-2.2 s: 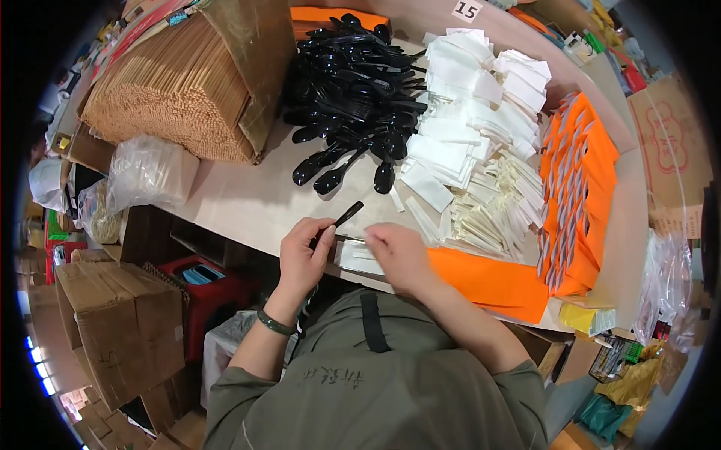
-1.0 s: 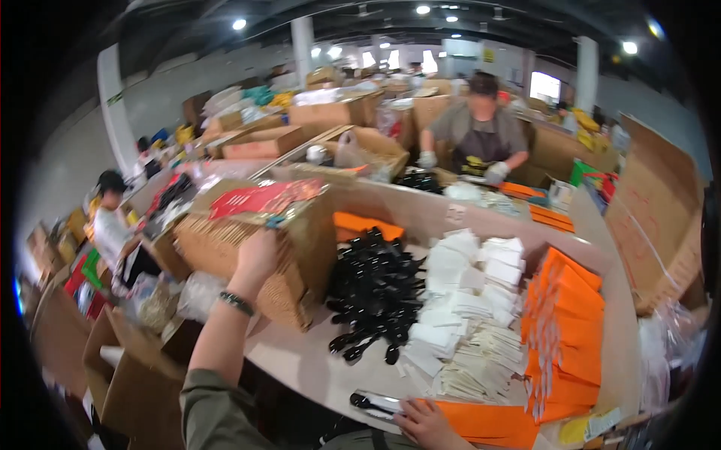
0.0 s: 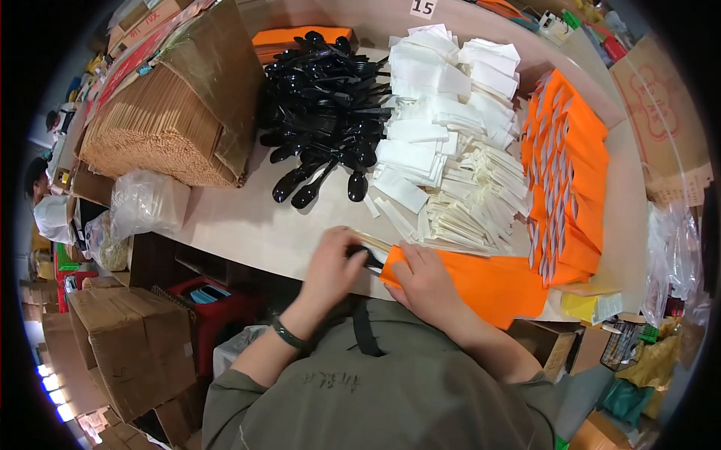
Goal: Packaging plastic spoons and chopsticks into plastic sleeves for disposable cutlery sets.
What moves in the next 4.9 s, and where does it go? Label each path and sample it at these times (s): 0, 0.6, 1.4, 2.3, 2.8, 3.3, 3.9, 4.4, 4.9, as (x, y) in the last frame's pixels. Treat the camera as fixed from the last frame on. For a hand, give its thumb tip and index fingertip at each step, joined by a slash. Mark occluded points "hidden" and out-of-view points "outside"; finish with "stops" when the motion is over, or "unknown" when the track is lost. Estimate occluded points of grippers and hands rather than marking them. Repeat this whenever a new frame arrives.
metal guide tray: (370, 256) (400, 232) (373, 272) (355, 253) stops
black plastic spoon: (312, 189) (312, 189) (312, 189) (328, 177) (310, 198) (345, 237) (354, 260) (354, 260) (362, 270)
pair of wooden chopsticks: hidden hidden hidden hidden hidden hidden hidden (149, 153) (357, 256)
white folded napkin: hidden hidden hidden (404, 183) (352, 256) (369, 253) (369, 253) (369, 253) hidden
orange plastic sleeve: (467, 287) (571, 243) (575, 254) hidden hidden hidden hidden hidden hidden
left hand: (366, 259)/(356, 242) (351, 264)/(342, 244) (330, 297)/(335, 262) (324, 195)/(318, 188) (302, 214)/(302, 202) (320, 244)/(326, 233) (193, 104)/(181, 105) (165, 199)/(171, 200) (353, 257)/(342, 244)
right hand: (392, 288)/(400, 265) (486, 238)/(500, 229) (415, 267)/(426, 272) (410, 199)/(413, 198) (368, 268)/(371, 263) (399, 267)/(403, 245) (391, 284)/(383, 269) (394, 283)/(384, 265) (384, 292)/(381, 269)

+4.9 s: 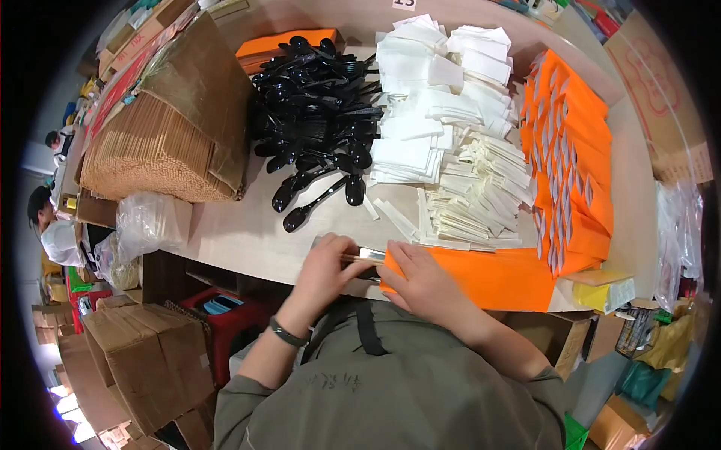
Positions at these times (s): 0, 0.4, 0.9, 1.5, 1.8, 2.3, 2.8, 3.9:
metal guide tray: (366, 259) (366, 259) (400, 237) (386, 263) (352, 282) (346, 274) stops
black plastic spoon: (310, 207) (310, 207) (310, 207) (310, 207) (310, 207) (310, 207) (304, 215) (335, 252)
white folded napkin: hidden hidden hidden hidden hidden hidden (366, 202) (341, 278)
orange plastic sleeve: (473, 278) (477, 282) (575, 244) hidden hidden hidden hidden hidden
left hand: (356, 260)/(345, 247) (390, 278)/(384, 242) (383, 293)/(371, 270) (357, 288)/(354, 256) (356, 298)/(362, 261) (290, 240)/(286, 224) (300, 231)/(294, 222) (342, 273)/(325, 257)
right hand: (390, 293)/(385, 270) (406, 287)/(405, 262) (498, 255)/(506, 237) (420, 271)/(434, 279) (368, 270)/(374, 266) (414, 194)/(413, 193) (388, 224)/(395, 219) (362, 278)/(372, 287)

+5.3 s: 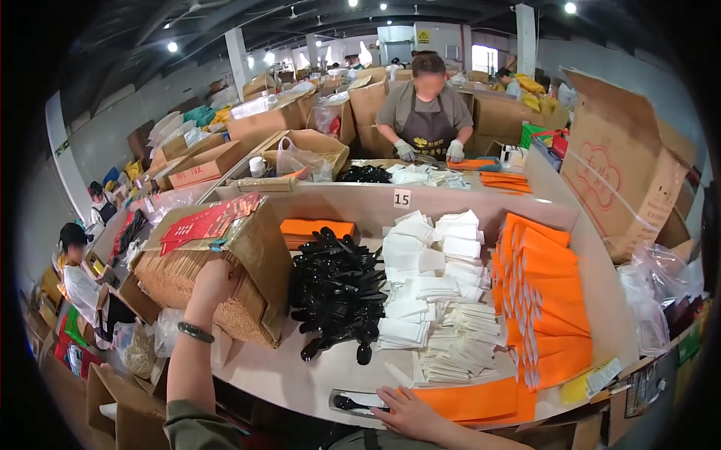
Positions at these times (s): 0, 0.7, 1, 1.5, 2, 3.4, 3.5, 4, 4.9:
metal guide tray: (355, 405) (355, 405) (355, 405) (372, 396) (431, 408) (358, 400) stops
black plastic spoon: hidden hidden hidden hidden hidden (326, 339) (328, 341) (330, 354) (349, 388)
pair of wooden chopsticks: hidden (332, 398) (359, 397) hidden hidden hidden hidden hidden hidden
white folded napkin: hidden hidden hidden hidden hidden hidden hidden (400, 337) (366, 392)
orange plastic sleeve: (462, 402) (462, 402) (453, 403) (463, 398) (550, 352) hidden hidden hidden hidden
orange plastic sleeve: hidden hidden hidden hidden (478, 383) (427, 394) stops
left hand: (239, 276)/(233, 276) (294, 397)/(295, 395) (347, 398)/(338, 392) (377, 414)/(372, 380) (398, 441)/(405, 421) (323, 350)/(321, 338) (327, 349)/(324, 338) (332, 357)/(327, 351) (344, 396)/(339, 388)
right hand: (385, 422)/(374, 409) (398, 420)/(386, 408) (388, 419)/(381, 406) (401, 417)/(398, 403) (452, 414)/(455, 399) (445, 335)/(447, 329) (449, 339)/(451, 333) (415, 336)/(417, 335) (399, 370)/(407, 370)

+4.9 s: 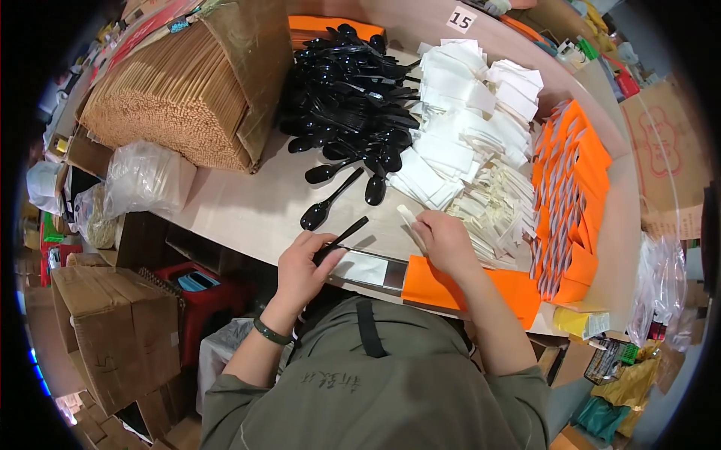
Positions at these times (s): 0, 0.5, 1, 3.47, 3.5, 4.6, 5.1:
black plastic spoon: (340, 238) (337, 232) (361, 262) (368, 265) (368, 265) (368, 265) (395, 267)
pair of wooden chopsticks: hidden hidden hidden (369, 248) (369, 248) (374, 252) (391, 256)
orange plastic sleeve: (467, 289) (467, 289) (467, 289) (467, 289) (467, 289) (467, 289) (499, 291)
left hand: (337, 254)/(331, 240) (328, 247)/(328, 240) (345, 253)/(348, 245) (145, 199)/(144, 193) (156, 161)/(154, 155) (342, 253)/(346, 241) (385, 270)/(382, 251)
right hand: (412, 227)/(420, 229) (361, 273)/(362, 257) (390, 291)/(378, 271) (413, 297)/(405, 279) (413, 297)/(405, 280) (397, 295)/(392, 276) (401, 292)/(412, 269)

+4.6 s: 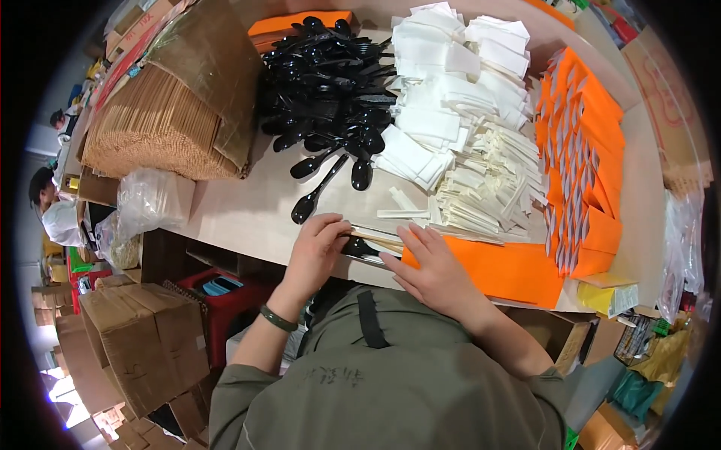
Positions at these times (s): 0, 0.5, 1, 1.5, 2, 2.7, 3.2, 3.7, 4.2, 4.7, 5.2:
metal guide tray: (366, 250) (366, 250) (366, 250) (366, 250) (403, 212) (402, 234) (379, 251) (353, 249) stops
black plastic spoon: (363, 249) (391, 250) hidden hidden hidden hidden hidden hidden hidden hidden hidden
black plastic spoon: (314, 195) (314, 195) (314, 195) (314, 195) (314, 195) (314, 195) (314, 195) (330, 177) (325, 159) hidden hidden
pair of wooden chopsticks: (375, 236) (392, 239) (380, 225) hidden hidden hidden hidden hidden hidden hidden hidden
white folded napkin: hidden hidden hidden hidden hidden hidden hidden hidden hidden (406, 153) (388, 194)
orange plastic sleeve: (484, 270) (492, 270) (489, 267) (499, 265) (593, 223) hidden hidden hidden hidden hidden hidden
left hand: (341, 241)/(343, 228) (385, 254)/(379, 234) (377, 245)/(362, 211) (398, 251)/(400, 219) (354, 235)/(354, 205) (366, 267)/(360, 239) (350, 246)/(350, 213) (329, 197)/(324, 184) (328, 175)/(322, 163) (346, 155)/(356, 137) (311, 156)/(305, 159)
right hand: (400, 279)/(391, 260) (404, 275)/(412, 250) (407, 272)/(412, 245) (407, 265)/(406, 242) (469, 211)/(484, 208) (425, 263)/(444, 268) (472, 205)/(485, 216) (500, 196)/(509, 200) (511, 189)/(515, 187) (419, 167)/(423, 168) (408, 188)/(416, 188)

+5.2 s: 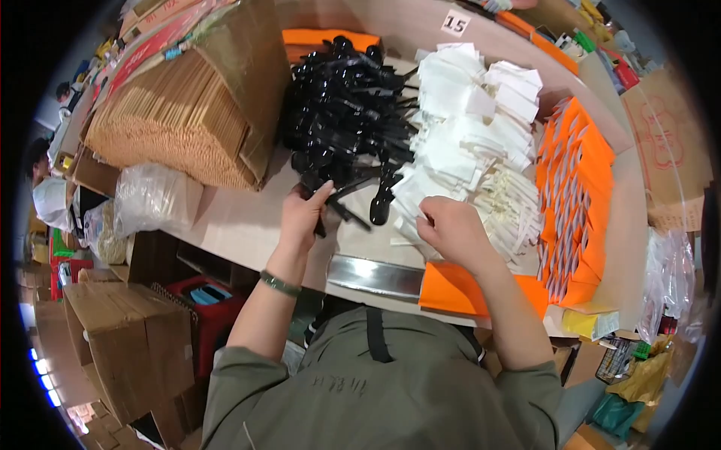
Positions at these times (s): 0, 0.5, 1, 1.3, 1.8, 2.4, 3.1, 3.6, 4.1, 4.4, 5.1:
metal guide tray: (375, 278) (375, 278) (375, 278) (375, 278) (375, 278) (375, 278) (375, 278) (375, 278) (395, 237) (480, 339) (404, 286)
black plastic spoon: (319, 214) (301, 225) (349, 244) (357, 247) (363, 269) (363, 269) (364, 275) hidden hidden hidden hidden
white folded napkin: (412, 228) (375, 270) (389, 276) (389, 276) (389, 276) (389, 276) (389, 276) hidden hidden hidden hidden
orange plastic sleeve: (473, 291) (473, 291) (473, 291) (473, 291) (473, 291) (473, 291) (484, 299) (482, 301) (586, 252) (585, 265) (585, 265)
left hand: (330, 180)/(321, 181) (312, 229)/(307, 223) (362, 270)/(343, 243) (343, 253)/(344, 252) (316, 220)/(317, 207) (186, 94)/(178, 83) (358, 266)/(346, 252) (407, 276)/(403, 252) (358, 278)/(351, 257) (422, 344)/(441, 314) (371, 294)/(388, 259)
right hand: (422, 222)/(429, 222) (397, 280)/(399, 277) (457, 218)/(459, 220) (381, 283)/(384, 271) (405, 297)/(395, 281) (408, 297)/(403, 283) (405, 305)/(400, 282) (412, 302)/(415, 276) (517, 239)/(526, 234) (440, 312)/(448, 287) (434, 262)/(441, 263)

